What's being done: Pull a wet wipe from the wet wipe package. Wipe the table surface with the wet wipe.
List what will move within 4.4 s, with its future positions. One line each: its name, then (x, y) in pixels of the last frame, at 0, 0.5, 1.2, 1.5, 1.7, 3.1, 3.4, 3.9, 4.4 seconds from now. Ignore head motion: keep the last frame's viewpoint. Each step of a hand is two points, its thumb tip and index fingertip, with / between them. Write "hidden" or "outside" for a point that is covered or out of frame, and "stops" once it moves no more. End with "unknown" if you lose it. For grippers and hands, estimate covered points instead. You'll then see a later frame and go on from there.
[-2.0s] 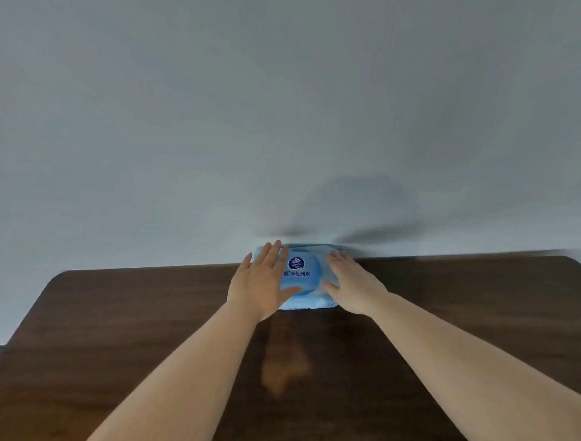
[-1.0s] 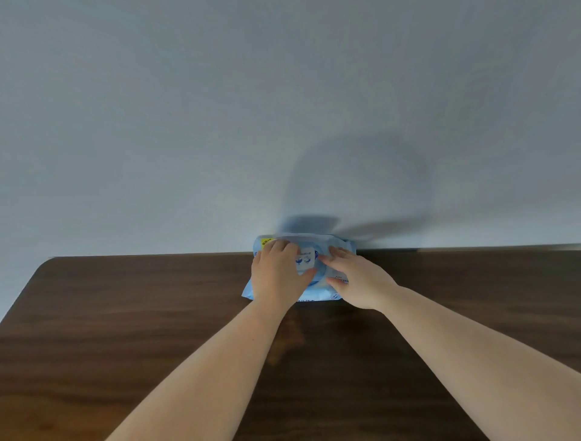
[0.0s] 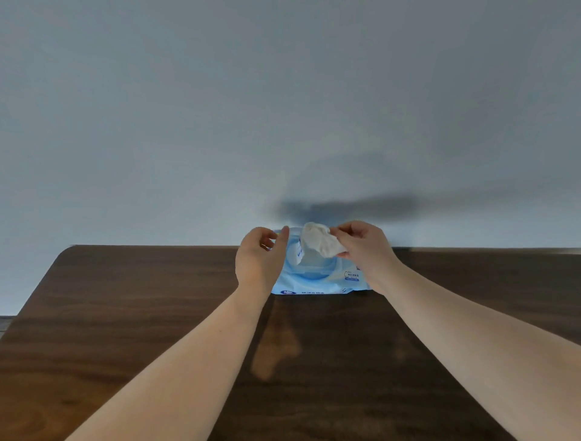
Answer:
white wet wipe: (320, 240) (296, 249) (169, 319) (166, 311) (115, 320) (336, 330) (436, 334) (549, 342) outside
left hand: (285, 227)/(277, 241) (271, 255)/(271, 257) (132, 368)/(91, 341) (84, 420)/(23, 392) (80, 421)/(24, 390) (272, 385)/(246, 326) (389, 386)/(366, 323) (410, 386)/(383, 322) (412, 387)/(384, 322)
right hand: (330, 228)/(328, 231) (314, 231)/(313, 234) (155, 331)/(162, 331) (149, 331)/(161, 298) (94, 343)/(109, 308) (311, 336)/(329, 303) (408, 332)/(428, 307) (518, 332)/(544, 318) (554, 342)/outside

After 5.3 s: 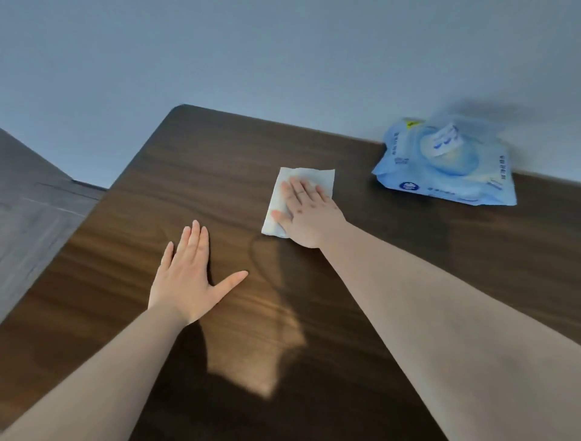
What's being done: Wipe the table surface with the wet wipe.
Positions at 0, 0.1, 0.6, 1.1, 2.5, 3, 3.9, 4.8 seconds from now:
white wet wipe: (299, 200) (264, 194) (195, 178) (355, 208) outside outside (253, 249) (224, 238)
left hand: (245, 269)/(203, 223) (237, 270)/(192, 224) (235, 267)/(194, 219) (284, 275)/(253, 223) outside (456, 327)/(424, 262) (245, 327)/(186, 282) (243, 327)/(188, 282)
right hand: (276, 208)/(285, 181) (241, 203)/(250, 176) (172, 188)/(179, 161) (334, 216)/(346, 186) outside outside (230, 267)/(235, 227) (202, 255)/(207, 220)

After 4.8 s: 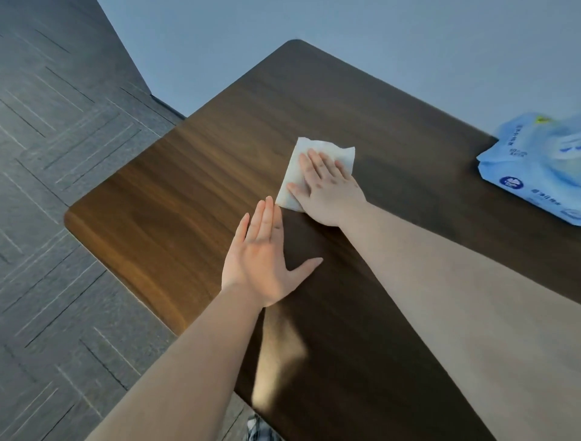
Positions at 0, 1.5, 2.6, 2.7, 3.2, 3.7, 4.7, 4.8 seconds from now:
white wet wipe: (315, 174) outside (412, 218) (376, 198) (261, 144) (274, 179) outside outside
left hand: (320, 253)/(277, 199) outside (274, 257)/(243, 199) (262, 252)/(228, 195) (260, 247)/(229, 189) (261, 246)/(226, 190) outside/(580, 393) outside
right hand: (293, 182)/(303, 153) outside (385, 219)/(405, 194) (350, 201)/(369, 175) (236, 147)/(253, 122) (248, 184)/(264, 154) outside outside

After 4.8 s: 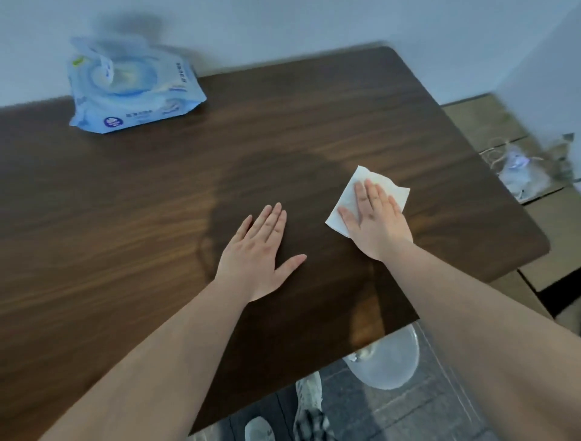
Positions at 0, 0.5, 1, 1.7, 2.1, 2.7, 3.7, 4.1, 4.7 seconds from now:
white wet wipe: (367, 202) (447, 174) (426, 189) (111, 274) outside outside (309, 230) (439, 199) (503, 220)
left hand: (304, 249)/(282, 201) (351, 239)/(332, 192) (345, 242)/(324, 195) outside outside outside (249, 282)/(217, 240) (399, 248)/(376, 202) (401, 248)/(379, 201)
right hand: (343, 208)/(361, 181) (424, 171)/(445, 158) (403, 189)/(423, 172) (82, 301)/(89, 255) outside outside (281, 242)/(297, 206) (413, 201)/(431, 179) (476, 216)/(496, 201)

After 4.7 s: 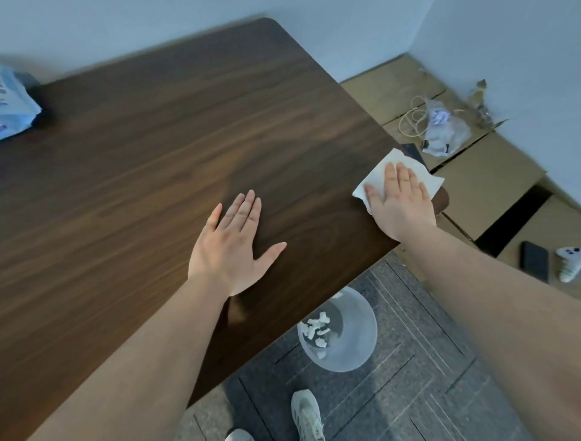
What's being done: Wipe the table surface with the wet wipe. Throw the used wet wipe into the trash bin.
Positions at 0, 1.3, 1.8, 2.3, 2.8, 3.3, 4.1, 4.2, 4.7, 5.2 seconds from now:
white wet wipe: (398, 182) outside outside outside (91, 362) (309, 250) (405, 212) (412, 230) (369, 325) (352, 325)
left hand: (284, 237)/(258, 190) outside outside outside outside (232, 267)/(219, 223) (367, 206)/(349, 173) stops
right hand: (369, 183)/(391, 163) outside outside outside (55, 402)/(75, 326) (276, 262)/(301, 220) (386, 213)/(398, 195) (403, 234)/(405, 218) (373, 316)/(367, 321) (350, 327)/(361, 321)

